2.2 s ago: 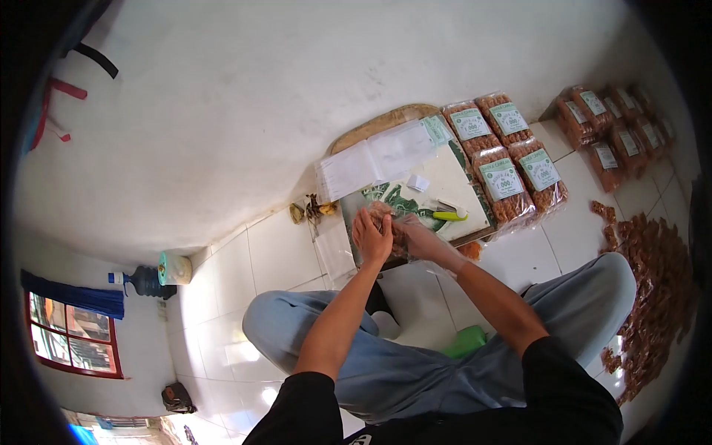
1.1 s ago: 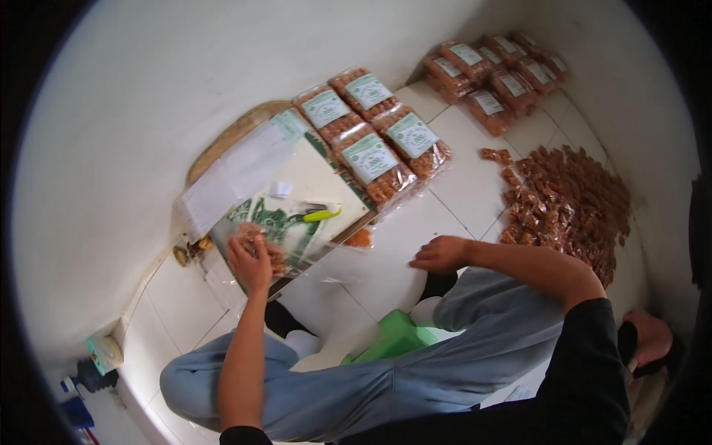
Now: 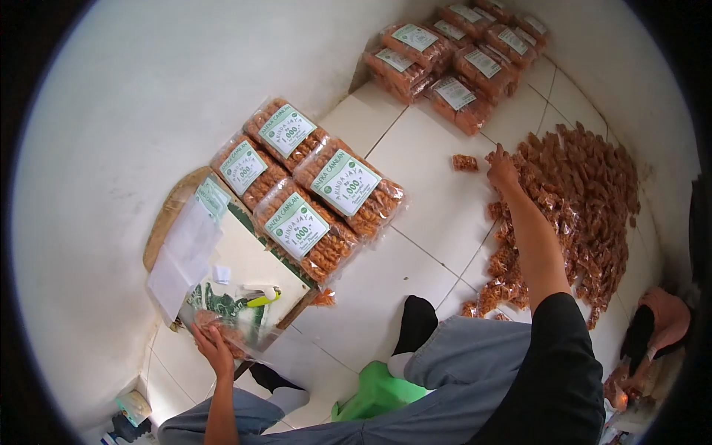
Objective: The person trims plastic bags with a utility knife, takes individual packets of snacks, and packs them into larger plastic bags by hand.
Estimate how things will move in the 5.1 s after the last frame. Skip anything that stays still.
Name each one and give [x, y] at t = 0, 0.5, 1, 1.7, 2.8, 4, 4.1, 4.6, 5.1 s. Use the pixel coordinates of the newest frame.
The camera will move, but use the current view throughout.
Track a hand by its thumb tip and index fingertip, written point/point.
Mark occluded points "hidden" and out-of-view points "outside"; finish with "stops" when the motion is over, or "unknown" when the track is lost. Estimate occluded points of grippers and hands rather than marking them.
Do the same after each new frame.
bunch of small snack packets: [465, 164] [462, 165] [449, 193] [427, 253] [413, 277] [270, 351] [257, 353] [232, 345] [238, 339]
right hand: [493, 168]/[498, 145] [458, 175]/[463, 150] [449, 206]/[439, 181] [428, 259]/[429, 233] [411, 276]/[414, 259] [270, 346]/[271, 335] [257, 349]/[260, 339] [237, 336]/[232, 331] [248, 340]/[245, 328]

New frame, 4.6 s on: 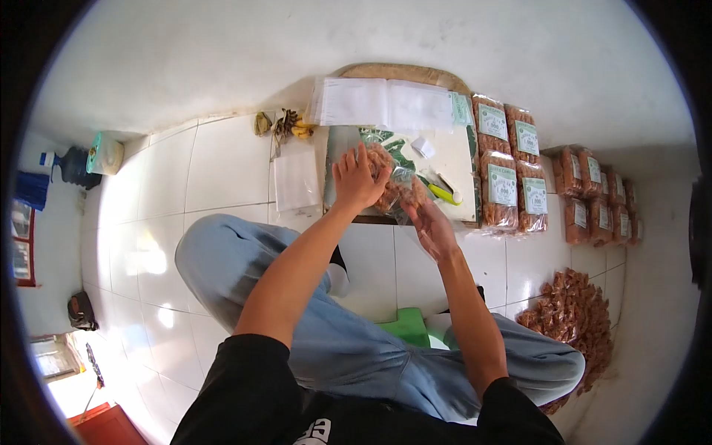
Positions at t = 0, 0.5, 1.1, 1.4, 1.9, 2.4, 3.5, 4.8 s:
clear plastic bag partly filled with snacks: [387, 187] [391, 186] [392, 178] [391, 177] [404, 182] [408, 178] [395, 192] [398, 194]
left hand: [388, 170]/[359, 143] [387, 168]/[359, 143] [462, 230]/[458, 211] [455, 223]/[453, 216] [465, 232]/[463, 230] [467, 230]/[467, 226] [387, 172]/[380, 154] [393, 223]/[399, 160]
right hand: [429, 196]/[415, 189] [420, 207]/[416, 197] [417, 213]/[416, 199] [422, 213]/[420, 199] [414, 198]/[411, 186] [416, 199]/[420, 179] [407, 197]/[409, 192] [416, 197]/[415, 190]

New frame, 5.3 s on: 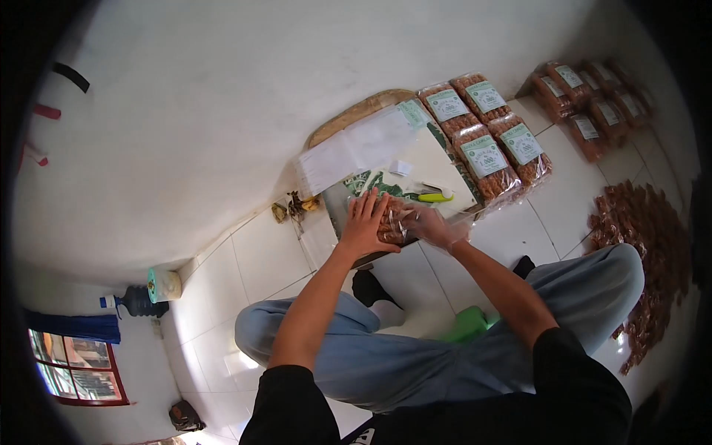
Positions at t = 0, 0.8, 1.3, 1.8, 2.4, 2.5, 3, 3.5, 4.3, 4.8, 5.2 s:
clear plastic bag partly filled with snacks: [395, 221] [391, 222] [393, 222] [400, 222] [387, 213] [389, 213] [391, 213] [396, 212] [397, 211] [392, 208] [398, 202]
left hand: [398, 248]/[386, 193] [398, 253]/[385, 196] [398, 250]/[388, 194] [399, 247]/[397, 195] [386, 242]/[382, 185] [383, 243]/[382, 186] [386, 245]/[377, 186] [392, 241]/[379, 187] [394, 241]/[382, 188] [385, 243]/[377, 185] [389, 239]/[378, 181]
right hand: [404, 223]/[402, 214] [401, 236]/[407, 227] [407, 230]/[404, 211] [416, 223]/[402, 194] [460, 229]/[458, 218] [448, 245]/[453, 222] [451, 231]/[462, 238] [447, 243]/[453, 228] [459, 241]/[458, 235] [576, 233]/[582, 228] [590, 231]/[610, 220]

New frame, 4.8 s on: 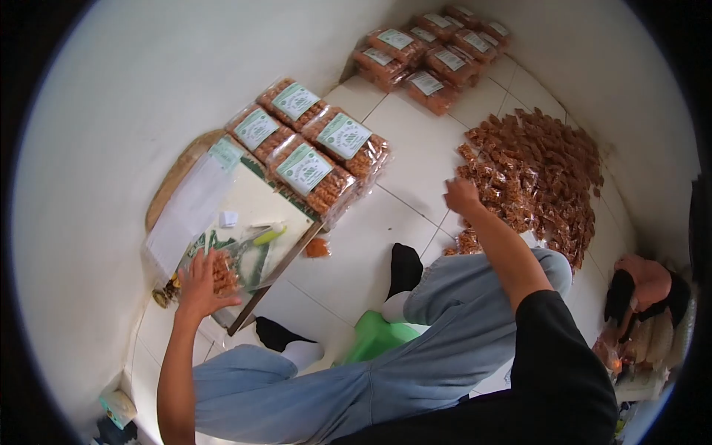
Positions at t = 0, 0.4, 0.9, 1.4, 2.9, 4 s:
bunch of small snack packets: hidden [467, 181] [438, 186] [419, 189] [415, 154] [262, 291]
left hand: [240, 305]/[209, 250] [233, 308]/[201, 254] [231, 286]/[202, 244] [224, 288]/[197, 253] [213, 278]/[187, 249] [267, 288]/[260, 273]
right hand: [444, 196]/[450, 187] [460, 185]/[481, 165] [437, 184]/[442, 182] [442, 210]/[442, 193] [431, 137]/[408, 141] [397, 177]/[402, 173]

